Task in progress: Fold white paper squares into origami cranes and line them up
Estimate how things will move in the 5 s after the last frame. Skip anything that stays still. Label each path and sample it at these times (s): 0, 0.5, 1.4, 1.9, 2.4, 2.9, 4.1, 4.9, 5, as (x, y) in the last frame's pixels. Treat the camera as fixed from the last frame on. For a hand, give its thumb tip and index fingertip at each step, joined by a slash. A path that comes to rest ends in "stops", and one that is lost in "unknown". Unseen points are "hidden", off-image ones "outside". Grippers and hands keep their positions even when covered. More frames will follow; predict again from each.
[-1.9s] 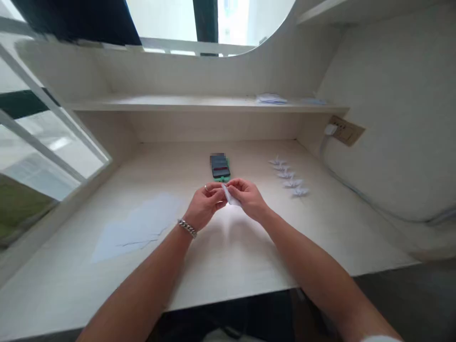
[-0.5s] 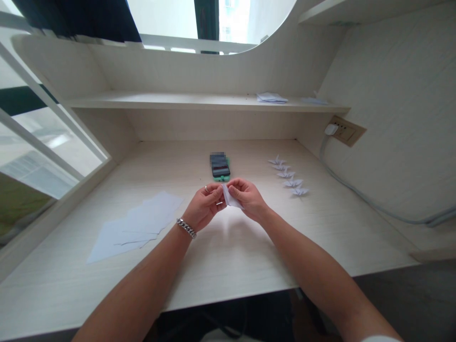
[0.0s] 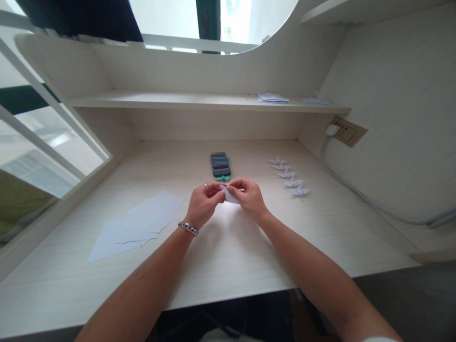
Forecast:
partly folded white origami paper: (229, 196) (226, 189) (232, 185) (237, 183) (233, 186) (225, 189) (221, 186) (225, 187) (225, 186)
left hand: (230, 192)/(227, 188) (227, 190)/(223, 188) (227, 190)/(222, 194) (224, 193)/(221, 196) (231, 195)/(226, 200) (223, 189)/(222, 193) (224, 187)/(222, 193) (222, 185)/(217, 190) (222, 184)/(217, 189)
right hand: (227, 187)/(230, 188) (223, 190)/(222, 189) (228, 183)/(228, 184) (233, 181)/(234, 182) (228, 186)/(233, 181) (225, 188)/(228, 193) (222, 193)/(224, 198) (231, 183)/(232, 186) (231, 183)/(232, 186)

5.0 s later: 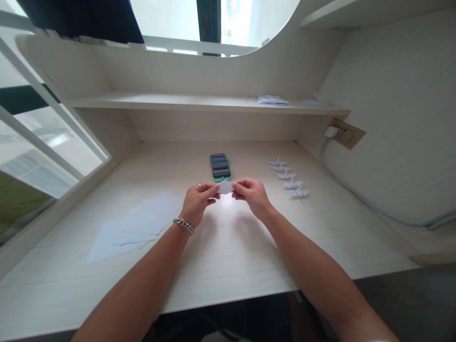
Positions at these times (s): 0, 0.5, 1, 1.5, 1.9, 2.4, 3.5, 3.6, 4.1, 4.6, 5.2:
partly folded white origami paper: (225, 187) (224, 194) (225, 189) (225, 191) (225, 195) stops
left hand: (222, 185)/(218, 190) (226, 188)/(223, 192) (226, 191)/(223, 184) (226, 192)/(224, 187) stops
right hand: (231, 184)/(233, 187) (226, 189)/(228, 192) (227, 190)/(225, 183) (226, 192)/(225, 186) (225, 193)/(225, 190) stops

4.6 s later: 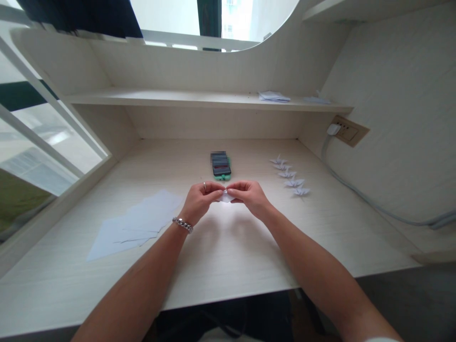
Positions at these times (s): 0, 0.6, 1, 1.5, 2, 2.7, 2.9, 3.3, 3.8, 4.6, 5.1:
right hand: (226, 191)/(226, 190) (226, 192)/(227, 190) (226, 191)/(228, 189) (225, 191)/(228, 190) (225, 191)/(227, 190) (226, 192)/(229, 189) (225, 193)/(230, 189) (225, 193)/(232, 188) (226, 193)/(228, 187) (229, 192)/(230, 185) (231, 188)/(234, 182)

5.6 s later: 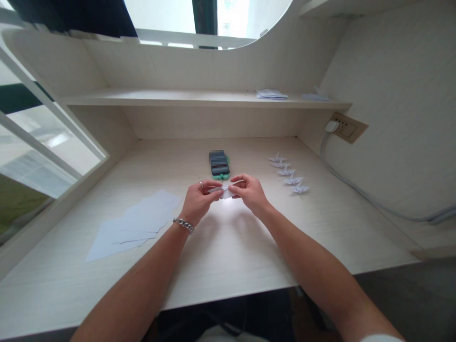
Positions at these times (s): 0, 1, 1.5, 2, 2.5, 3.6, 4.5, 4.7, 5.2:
right hand: (228, 187)/(231, 182) (223, 192)/(228, 186) (229, 185)/(232, 180) (226, 196)/(226, 190) (232, 194)/(228, 186) (232, 190)/(231, 182) (225, 186)/(225, 186) (236, 173)/(234, 178) (225, 190)/(228, 191)

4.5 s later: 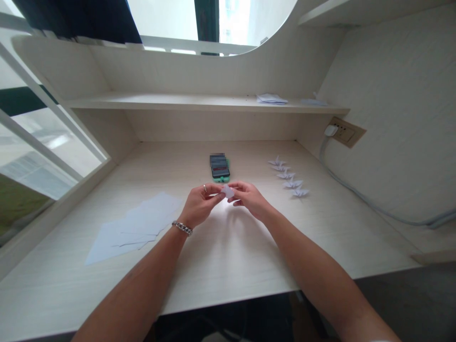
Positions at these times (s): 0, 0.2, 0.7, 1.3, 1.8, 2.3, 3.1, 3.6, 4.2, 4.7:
partly folded white origami paper: (228, 192) (226, 193) (226, 195) stops
right hand: (226, 189)/(226, 189) (237, 176)/(234, 181) (226, 193)/(228, 193) (225, 198)/(226, 195) (225, 194)/(225, 194) (226, 196)/(225, 195) (226, 196)/(225, 196) (225, 196)/(228, 192) stops

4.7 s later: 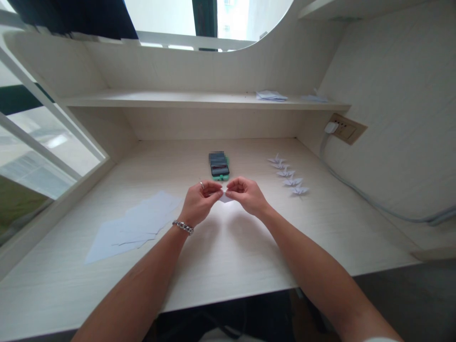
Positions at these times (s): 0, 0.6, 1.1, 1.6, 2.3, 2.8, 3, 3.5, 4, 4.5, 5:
partly folded white origami paper: (225, 197) (226, 198) (223, 193) (225, 204) (227, 189) (223, 190) (223, 196) (223, 187) (224, 190) (224, 194) (224, 198)
left hand: (225, 193)/(221, 188) (224, 193)/(218, 190) (222, 190)/(218, 187) (223, 201)/(223, 205) (221, 187)/(220, 192) (222, 187)/(219, 189) (224, 189)/(223, 190) (223, 190)/(220, 189) (225, 192)/(222, 186) (227, 194)/(223, 192) (226, 196)/(224, 194)
right hand: (225, 194)/(228, 188) (228, 195)/(228, 190) (228, 190)/(227, 188) (227, 198)/(226, 202) (231, 185)/(232, 187) (226, 190)/(227, 192) (224, 194)/(225, 194) (225, 193)/(226, 192) (225, 190)/(224, 186) (223, 194)/(224, 191) (225, 195)/(225, 193)

